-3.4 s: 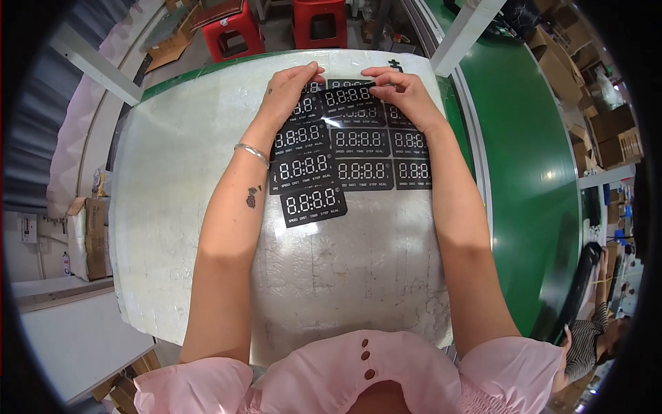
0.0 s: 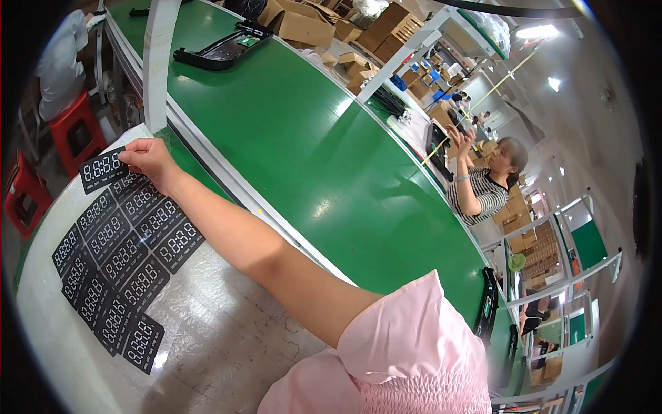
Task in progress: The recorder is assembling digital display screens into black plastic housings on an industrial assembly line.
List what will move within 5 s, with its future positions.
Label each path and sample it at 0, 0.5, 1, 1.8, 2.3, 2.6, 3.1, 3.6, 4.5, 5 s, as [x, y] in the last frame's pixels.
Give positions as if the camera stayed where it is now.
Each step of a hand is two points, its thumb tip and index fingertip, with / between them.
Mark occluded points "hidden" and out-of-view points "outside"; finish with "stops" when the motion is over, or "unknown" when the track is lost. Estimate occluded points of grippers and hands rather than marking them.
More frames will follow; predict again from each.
black digit display overlay: [104, 169] [102, 172] [109, 163] [236, 150] [400, 158] [367, 132] [251, 200] [300, 177] [248, 257] [212, 298]
black plastic console housing: [225, 50] [225, 50] [225, 50] [237, 56] [350, 205] [202, 327] [205, 368] stops
right hand: [120, 156]/[122, 156] [120, 158]/[121, 158] [126, 149]/[131, 151] [228, 86]/[243, 52] [378, 258]/[441, 174] [364, 194]/[373, 142] [271, 262]/[273, 208] [346, 193]/[332, 175] [299, 240]/[288, 217] [247, 283]/[232, 260]

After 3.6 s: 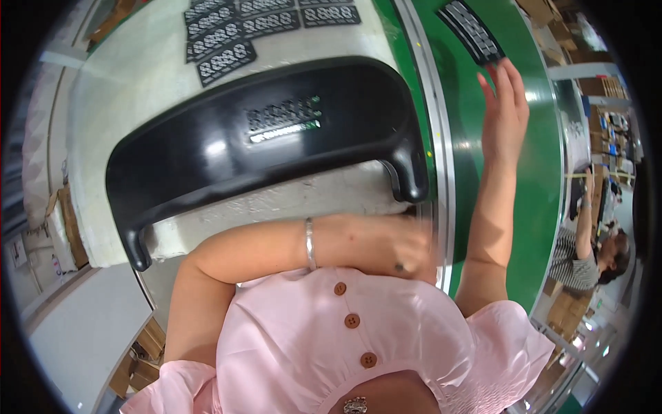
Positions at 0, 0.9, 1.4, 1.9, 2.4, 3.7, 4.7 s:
black digit display overlay: [471, 32] [388, 34] [328, 42] [310, 98] [309, 112] [309, 114] [305, 120]
black plastic console housing: [264, 135] [264, 135] [264, 135] [264, 135] [251, 147] [249, 146] [256, 145]
left hand: [414, 273]/[428, 251] [380, 220]/[390, 209] [354, 258]/[381, 209] [270, 195]/[241, 155] [283, 176]/[231, 79] [284, 177]/[235, 82] [281, 181]/[239, 101]
right hand: [504, 70]/[498, 56] [444, 48]/[446, 28] [372, 42]/[373, 20] [344, 88]/[340, 61] [341, 100]/[335, 78] [341, 105]/[336, 81] [338, 109]/[332, 84]

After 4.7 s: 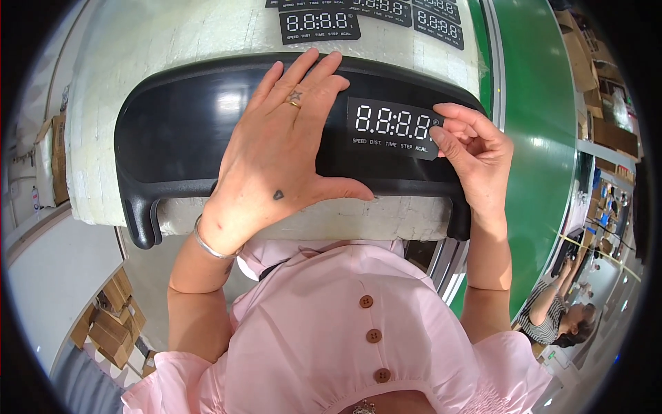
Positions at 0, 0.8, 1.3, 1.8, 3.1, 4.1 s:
black plastic console housing: [302, 124] [309, 128] [312, 134] [311, 134] [327, 128] [563, 154]
left hand: [353, 187]/[344, 83] [348, 184]/[342, 108] [346, 182]/[342, 110] [349, 184]/[345, 110] [336, 196]/[337, 157] outside

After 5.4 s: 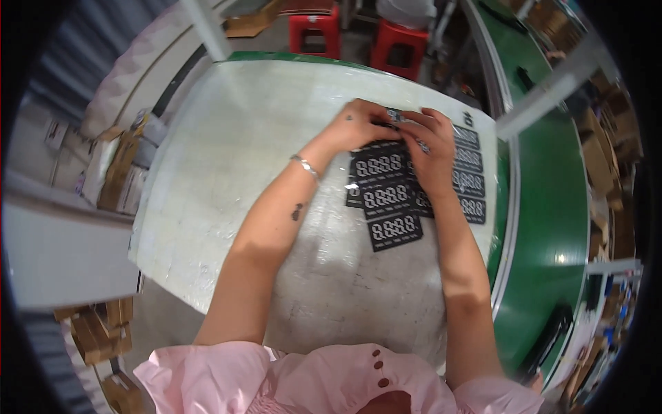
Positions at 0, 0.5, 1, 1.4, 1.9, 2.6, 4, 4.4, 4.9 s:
black digit display overlay: [391, 124] [370, 140] [475, 144] [466, 144] [481, 137] [518, 153] [529, 157] [570, 147] [569, 144]
black plastic console housing: hidden hidden [562, 121] [562, 121] [562, 121] [562, 121] [562, 121] [562, 121] [565, 150]
black digit display overlay: [395, 230] [395, 230] [395, 230] [395, 230] [395, 230] [374, 193] stops
black digit display overlay: [388, 198] [388, 198] [388, 198] [388, 198] [388, 198] [379, 157] [372, 160] stops
left hand: [396, 134]/[390, 127] [389, 119]/[391, 122] [414, 95]/[413, 93] [434, 135]/[435, 128] [434, 131]/[432, 121] [374, 188]/[406, 137] [414, 230]/[443, 216] [426, 268]/[450, 265] [427, 268]/[448, 256]
right hand: [405, 131]/[402, 121] [401, 151]/[403, 142] [506, 162]/[507, 154] [495, 155]/[506, 143] [509, 157]/[508, 155] [520, 175]/[517, 170] [527, 178]/[525, 175] [551, 152]/[568, 153] [542, 167]/[568, 157]

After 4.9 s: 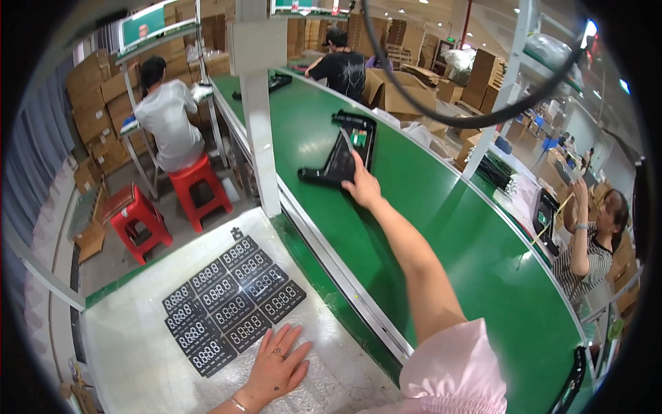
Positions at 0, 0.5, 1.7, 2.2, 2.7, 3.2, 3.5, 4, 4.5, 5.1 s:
black digit display overlay: [348, 141] [537, 214] [395, 281] [366, 283] [302, 370] [306, 388] stops
black plastic console housing: [344, 153] [381, 282] [275, 405] [275, 405] [275, 405] [266, 411] [263, 412] hidden hidden [263, 410]
left hand: [306, 364]/[310, 345] [293, 337]/[293, 329] [393, 403]/[378, 381] outside outside outside/[254, 387] outside/[255, 388] unknown
right hand: [345, 184]/[356, 150] [486, 308]/[524, 247] [420, 286]/[418, 279] [397, 294]/[399, 282] [329, 364]/[323, 344] [325, 382]/[316, 365] stops

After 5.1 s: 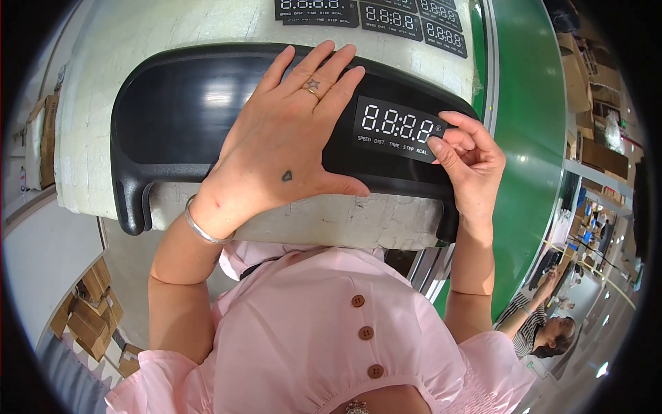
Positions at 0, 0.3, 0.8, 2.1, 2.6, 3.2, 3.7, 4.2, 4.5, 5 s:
black digit display overlay: [398, 129] [398, 130] [397, 131] [394, 136] [393, 135] [394, 131] [422, 181] hidden hidden hidden
black plastic console housing: [295, 119] [294, 119] [297, 118] [312, 134] [313, 133] [316, 137] [356, 146] [574, 164] [549, 184] [549, 184]
left hand: [354, 184]/[358, 70] [355, 185]/[356, 70] [351, 186]/[362, 79] [342, 189]/[348, 112] [339, 186]/[349, 110] [327, 195]/[343, 152] [341, 255]/[358, 242] [308, 12]/outside outside outside
right hand: [430, 143]/[440, 113] [430, 144]/[440, 113] [428, 145]/[439, 114] [419, 135]/[435, 122] [416, 135]/[437, 123] [382, 146]/[419, 76] [417, 145]/[414, 111] [560, 200]/[574, 200] [530, 124]/[549, 118] outside

